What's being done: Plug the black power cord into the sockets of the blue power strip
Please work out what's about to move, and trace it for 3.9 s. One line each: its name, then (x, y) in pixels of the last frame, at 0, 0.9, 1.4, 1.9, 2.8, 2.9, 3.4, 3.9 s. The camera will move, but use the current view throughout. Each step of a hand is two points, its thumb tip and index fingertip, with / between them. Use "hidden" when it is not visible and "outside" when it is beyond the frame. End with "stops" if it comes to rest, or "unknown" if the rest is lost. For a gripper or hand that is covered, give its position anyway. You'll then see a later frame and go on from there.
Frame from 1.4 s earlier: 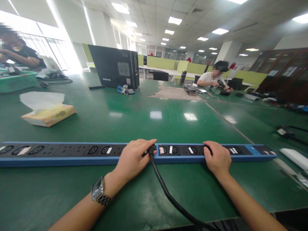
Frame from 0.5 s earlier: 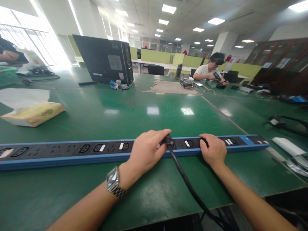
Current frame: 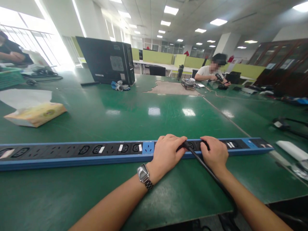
black power cord with plug: (206, 167) (198, 178) (196, 177) (196, 177) (196, 178) (196, 179) (199, 181) (204, 181)
left hand: (211, 148)/(214, 140) (210, 150)/(214, 140) (205, 158)/(198, 135) (200, 159)/(192, 143) (200, 158)/(193, 142) (200, 158)/(193, 141) (200, 158)/(196, 139) (202, 157)/(199, 138)
right hand: (228, 142)/(227, 139) (229, 142)/(227, 139) (226, 135)/(223, 133) (203, 118)/(200, 122) (215, 156)/(218, 167) (215, 156)/(219, 167) (248, 175)/(246, 184) (213, 135)/(211, 148)

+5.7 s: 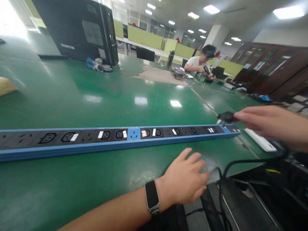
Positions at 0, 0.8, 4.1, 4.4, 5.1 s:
black power cord with plug: (260, 151) (222, 163) hidden (277, 147) (245, 150)
left hand: (231, 185)/(232, 173) (194, 141)/(194, 128) outside (233, 156)/(228, 143) (186, 135)/(177, 126)
right hand: (255, 117)/(257, 126) (232, 131)/(238, 135) unknown

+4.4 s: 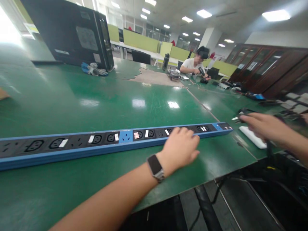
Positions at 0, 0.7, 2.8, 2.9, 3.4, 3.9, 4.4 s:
black power cord with plug: (269, 146) (240, 150) (262, 144) (248, 151) (212, 155) (216, 157) (215, 158)
left hand: (226, 157)/(222, 144) (180, 138)/(172, 129) (181, 142)/(175, 127) stops
right hand: (260, 119)/(263, 125) (236, 124)/(243, 128) (272, 107)/(266, 115) (254, 113)/(253, 122) (226, 127)/(230, 138) (218, 122)/(223, 124) (218, 124)/(222, 126)

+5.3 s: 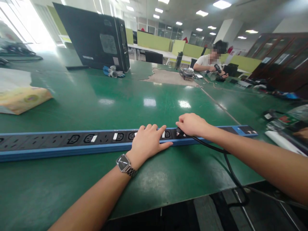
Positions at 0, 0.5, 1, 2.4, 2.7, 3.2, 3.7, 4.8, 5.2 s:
black power cord with plug: (214, 148) (210, 156) (207, 162) (162, 176) (163, 183) (160, 185) (212, 160) (201, 165) (202, 164)
left hand: (197, 143)/(191, 127) (196, 143)/(191, 127) (195, 144)/(191, 127) (174, 134)/(174, 127) (175, 139)/(176, 127) (167, 144)/(168, 128) (173, 147)/(168, 126) stops
right hand: (202, 122)/(205, 126) (203, 124)/(205, 125) (198, 125)/(202, 128) (214, 128)/(214, 131) (212, 126)/(214, 123) (164, 136)/(172, 138) (206, 125)/(215, 135) (201, 127)/(210, 134) (201, 129)/(209, 134)

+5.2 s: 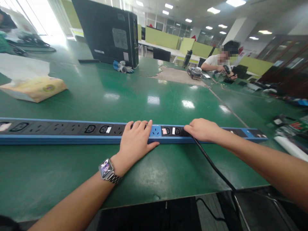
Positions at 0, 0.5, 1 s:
black power cord with plug: (210, 161) (205, 165) (269, 159)
left hand: (183, 142)/(179, 121) (213, 143)/(209, 124) (216, 141)/(210, 124)
right hand: (211, 126)/(218, 132) (209, 128)/(218, 135) (266, 117)/(269, 125)

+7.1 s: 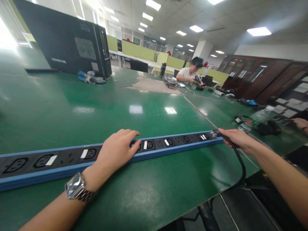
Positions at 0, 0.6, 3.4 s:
black power cord with plug: hidden (237, 158) (228, 155)
left hand: (164, 139)/(163, 135) (165, 141)/(165, 141) (176, 154)/(180, 137)

